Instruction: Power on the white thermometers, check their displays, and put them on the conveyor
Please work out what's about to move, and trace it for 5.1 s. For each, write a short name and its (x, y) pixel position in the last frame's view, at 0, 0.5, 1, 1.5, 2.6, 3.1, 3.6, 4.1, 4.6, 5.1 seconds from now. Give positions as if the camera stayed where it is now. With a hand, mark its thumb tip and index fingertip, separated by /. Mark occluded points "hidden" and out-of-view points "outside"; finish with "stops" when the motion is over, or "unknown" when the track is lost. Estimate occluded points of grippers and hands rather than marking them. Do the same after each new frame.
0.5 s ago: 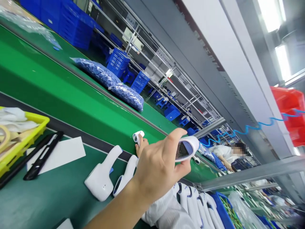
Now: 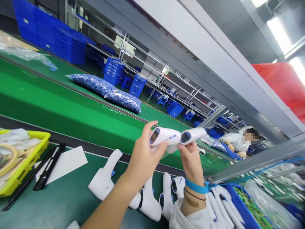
white thermometer: (165, 137) (146, 144) (61, 106) stops
white thermometer: (192, 135) (184, 149) (188, 156) (192, 165) (187, 157) (154, 151) (143, 153) (149, 149) (147, 144) (145, 141)
left hand: (165, 141)/(158, 124) (143, 136)/(138, 133) (193, 166)/(183, 142) (198, 175)/(195, 148) (189, 165)/(186, 142) (149, 138)/(154, 135) (147, 140)/(153, 136) (137, 136)/(149, 133) (146, 130)/(141, 121) (140, 127)/(134, 121)
right hand: (178, 141)/(184, 131) (185, 145)/(184, 141) (197, 150)/(192, 140) (200, 154)/(194, 148) (196, 157)/(191, 143) (181, 178)/(169, 162) unknown

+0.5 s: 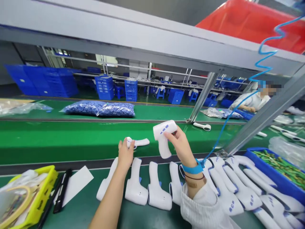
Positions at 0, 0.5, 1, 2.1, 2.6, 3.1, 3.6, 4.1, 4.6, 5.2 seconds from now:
white thermometer: (136, 143) (29, 142) stops
white thermometer: (164, 135) (163, 141) (165, 149) (159, 143) (131, 148) (125, 153) (112, 149) (126, 144) (128, 142) (144, 138)
white thermometer: (202, 127) (202, 127) (202, 127) (202, 127) (202, 127) (202, 127) (202, 127) (202, 127) (193, 131) (181, 136)
left hand: (132, 137)/(130, 136) (167, 149)/(157, 129) (172, 156)/(164, 131) (161, 149)/(154, 129) (129, 138)/(135, 133) (124, 141)/(127, 134) (97, 142)/(111, 135) (113, 133)/(111, 126) (115, 131)/(113, 127) (150, 141)/(137, 126)
right hand: (164, 131)/(166, 127) (171, 132)/(167, 124) (172, 135)/(169, 131) (167, 140)/(164, 128) (144, 165)/(133, 155) unknown

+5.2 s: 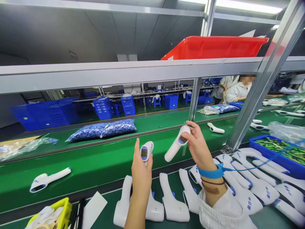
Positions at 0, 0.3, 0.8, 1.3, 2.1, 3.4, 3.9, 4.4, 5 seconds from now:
white thermometer: (147, 151) (148, 164) (88, 169) stops
white thermometer: (178, 142) (178, 150) (182, 154) (177, 158) (174, 159) (152, 163) (121, 157) (79, 148) (154, 145)
white thermometer: (216, 128) (216, 128) (216, 128) (216, 128) (216, 128) (216, 128) (216, 128) (163, 138) (167, 150)
left hand: (153, 153)/(139, 141) (153, 156)/(145, 153) (174, 160)/(162, 146) (178, 163)/(166, 145) (173, 160)/(161, 143) unknown
right hand: (181, 131)/(185, 121) (167, 144)/(169, 132) (169, 142)/(160, 137) (171, 145)/(168, 142) (170, 153)/(165, 141) (149, 173)/(147, 174) (155, 133)/(154, 134) (160, 127)/(158, 125) (171, 135)/(169, 138)

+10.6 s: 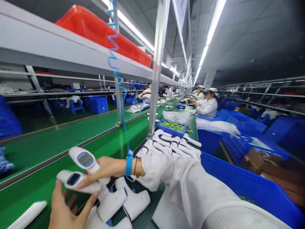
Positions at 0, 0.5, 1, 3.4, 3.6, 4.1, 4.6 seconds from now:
white thermometer: (77, 181) (130, 187) (176, 190) (105, 202) stops
white thermometer: (86, 161) (198, 157) (208, 171) (201, 184) (214, 205) (265, 179) (241, 182)
white foam sheets: (169, 213) (169, 213) (169, 213) (171, 221) outside (231, 173) hidden
right hand: (72, 195)/(85, 181) (194, 165)/(193, 160) (202, 180)/(196, 168) (191, 207)/(193, 203) outside/(203, 220) (261, 178)/(265, 177) unknown

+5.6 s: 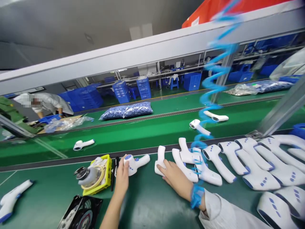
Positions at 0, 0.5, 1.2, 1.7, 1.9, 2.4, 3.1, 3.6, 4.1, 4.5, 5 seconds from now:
white thermometer: (136, 163) (133, 162) (126, 165) stops
white thermometer: (189, 153) (189, 153) (186, 151) (175, 180) (161, 185) (155, 183) stops
white thermometer: (276, 211) (276, 211) (276, 211) (276, 211) (276, 211) (276, 211) (276, 211) (276, 211) (280, 213) (262, 196) (209, 176)
white thermometer: (161, 160) (154, 172) (141, 179) stops
white thermometer: (183, 167) (183, 167) (184, 169) (152, 163) (150, 169) (147, 165) stops
white thermometer: (207, 172) (207, 172) (207, 172) (207, 172) (207, 172) (207, 172) (207, 172) (207, 172) (209, 172) (183, 157) (183, 161)
white thermometer: (199, 127) (199, 127) (199, 127) (199, 127) (199, 127) (167, 133) (165, 154) (171, 156) (179, 165) stops
white thermometer: (217, 117) (217, 117) (217, 117) (217, 117) (217, 117) (186, 122) (186, 158) (179, 179) stops
left hand: (127, 160)/(131, 157) (142, 164)/(140, 154) (185, 186)/(189, 169) (148, 149)/(150, 146) (151, 158)/(151, 148) (167, 137)/(164, 131) (165, 149)/(164, 142) (169, 160)/(170, 148) (208, 183)/(217, 177) (182, 141)/(184, 141) (180, 156)/(184, 149)
right hand: (165, 175)/(157, 167) (154, 179)/(159, 167) (188, 157)/(184, 147) (176, 181)/(178, 179) (164, 186)/(167, 192) (182, 127)/(181, 124) (191, 152)/(193, 152) (187, 190)/(188, 187) (260, 217)/(259, 197) (240, 199)/(232, 182) (209, 189)/(198, 189)

